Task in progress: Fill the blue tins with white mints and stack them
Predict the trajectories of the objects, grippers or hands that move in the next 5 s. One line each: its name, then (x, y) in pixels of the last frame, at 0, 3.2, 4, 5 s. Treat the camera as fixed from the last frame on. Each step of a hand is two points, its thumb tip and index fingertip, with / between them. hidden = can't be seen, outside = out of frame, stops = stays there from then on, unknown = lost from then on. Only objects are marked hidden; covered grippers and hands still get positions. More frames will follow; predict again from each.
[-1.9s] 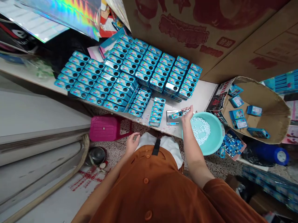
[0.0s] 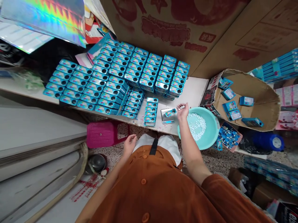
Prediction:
handful of white mints: hidden hidden (200, 131) (182, 110)

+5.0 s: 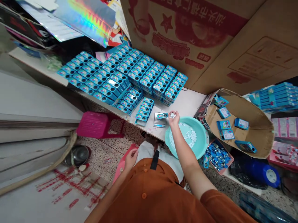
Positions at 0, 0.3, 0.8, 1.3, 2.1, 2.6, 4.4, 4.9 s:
right hand: (176, 109)/(173, 112) (176, 109)/(171, 109) (176, 108)/(170, 109) (175, 107)/(168, 109) (170, 112)/(170, 113) (165, 112)/(165, 112) unknown

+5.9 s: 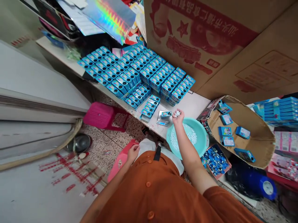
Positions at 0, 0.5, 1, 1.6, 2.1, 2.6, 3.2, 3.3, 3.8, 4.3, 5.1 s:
left hand: (140, 147)/(139, 147) (138, 145)/(137, 146) (137, 144)/(136, 145) (138, 144)/(137, 145) (141, 144)/(140, 144) (141, 144)/(140, 144) (139, 144)/(138, 144) (139, 143)/(138, 144) (142, 142)/(140, 143) (149, 139)/(148, 136) (170, 122)/(167, 113)

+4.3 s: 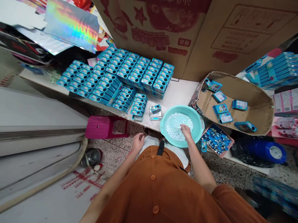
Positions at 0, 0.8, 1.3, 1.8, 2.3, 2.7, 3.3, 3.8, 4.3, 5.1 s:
blue tin: (156, 109) (157, 109) (159, 109) (151, 118) (136, 119) stops
left hand: (144, 136)/(143, 133) (160, 114)/(155, 106) (162, 113)/(158, 104) (148, 123)/(150, 117) (132, 121)/(137, 118) (132, 118)/(137, 117) (129, 118)/(134, 116) (128, 121)/(133, 117) (133, 120)/(137, 115) (148, 106)/(149, 93)
right hand: (182, 125)/(179, 126) (185, 135)/(183, 135) (186, 136)/(184, 136) (185, 134)/(183, 134) (174, 129)/(173, 129) (160, 126)/(160, 127) (153, 133)/(153, 133) (146, 132)/(145, 132) (139, 130)/(138, 129) (150, 126)/(149, 128)

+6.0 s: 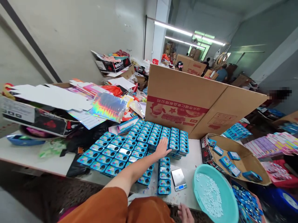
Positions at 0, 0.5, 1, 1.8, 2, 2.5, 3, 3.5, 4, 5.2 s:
left hand: (171, 149)/(168, 139) (161, 138)/(158, 130) (147, 125)/(142, 120) (129, 125)/(126, 121) (99, 138)/(96, 132) (107, 146)/(105, 136) (116, 153)/(116, 143) (129, 162)/(131, 151) (142, 166)/(142, 154) (167, 178)/(162, 178)

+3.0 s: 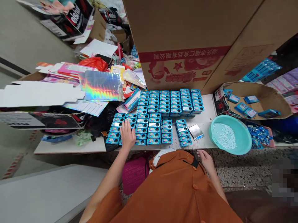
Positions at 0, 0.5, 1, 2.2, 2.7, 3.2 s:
blue tin: (186, 143) (186, 143) (186, 143) (183, 144) (181, 150) (165, 139)
row of blue tins in a display box: (183, 133) (183, 133) (183, 133) (185, 131) (185, 134) (169, 125)
left hand: (133, 129)/(128, 121) (149, 132)/(146, 123) (161, 133)/(158, 123) (186, 135)/(180, 135) (183, 143)/(174, 138) (174, 137)/(167, 130)
right hand: (199, 151)/(197, 151) (199, 153)/(196, 153) (200, 157)/(197, 156) (188, 135)/(185, 134) (188, 140)/(184, 138) (169, 132)/(169, 129)

